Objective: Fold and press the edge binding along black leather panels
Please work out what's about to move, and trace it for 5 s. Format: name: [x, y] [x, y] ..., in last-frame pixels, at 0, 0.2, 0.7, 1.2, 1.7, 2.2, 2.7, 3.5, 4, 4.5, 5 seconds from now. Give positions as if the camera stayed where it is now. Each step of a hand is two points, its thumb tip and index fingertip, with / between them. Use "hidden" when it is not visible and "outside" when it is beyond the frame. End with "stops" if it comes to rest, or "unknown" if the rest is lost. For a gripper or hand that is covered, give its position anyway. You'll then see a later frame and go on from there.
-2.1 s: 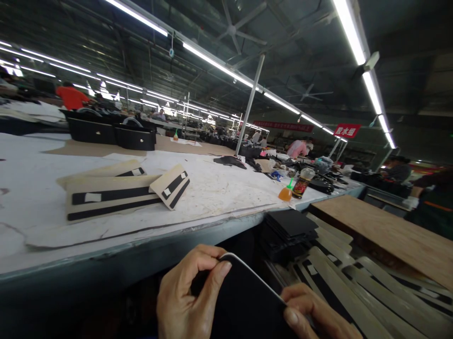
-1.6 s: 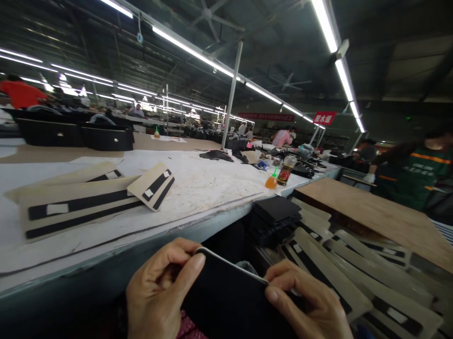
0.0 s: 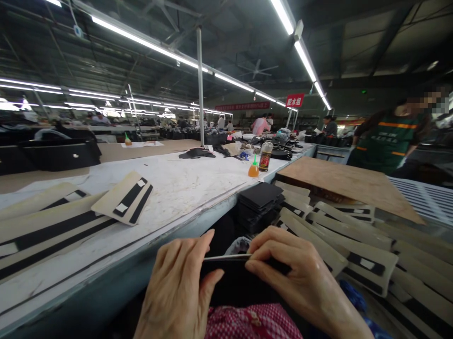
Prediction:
black leather panel with beige backing: [230, 281] [234, 294] [233, 297] [220, 266] [223, 274] [227, 283] [227, 270] [230, 263] [244, 291] [245, 300] [253, 309]
left hand: [210, 264]/[209, 234] [227, 277]/[219, 247] [221, 270]/[222, 273] [204, 258]/[204, 256] [204, 260]/[200, 273] [208, 271]/[194, 288] [206, 255]/[201, 255] [216, 258]/[225, 251] [218, 276]/[231, 265] unknown
right hand: [247, 258]/[255, 274] [246, 266]/[257, 280] [246, 268]/[258, 280] [249, 249]/[250, 259] [251, 246]/[255, 261] [246, 249]/[254, 265] [244, 244]/[250, 257] [233, 259]/[226, 259] [229, 268]/[231, 270] [228, 273]/[228, 278] [239, 243]/[224, 241]

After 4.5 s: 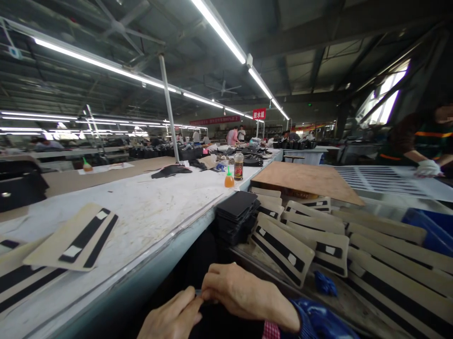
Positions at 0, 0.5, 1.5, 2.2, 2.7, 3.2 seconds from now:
black leather panel with beige backing: [223, 322] [231, 330] [204, 298] [213, 303] [217, 300] [223, 296]
right hand: [204, 297]/[205, 302] [211, 261]/[198, 261] [233, 248]/[243, 258] [238, 245]/[247, 259] [238, 246]/[250, 262] [241, 246]/[253, 262]

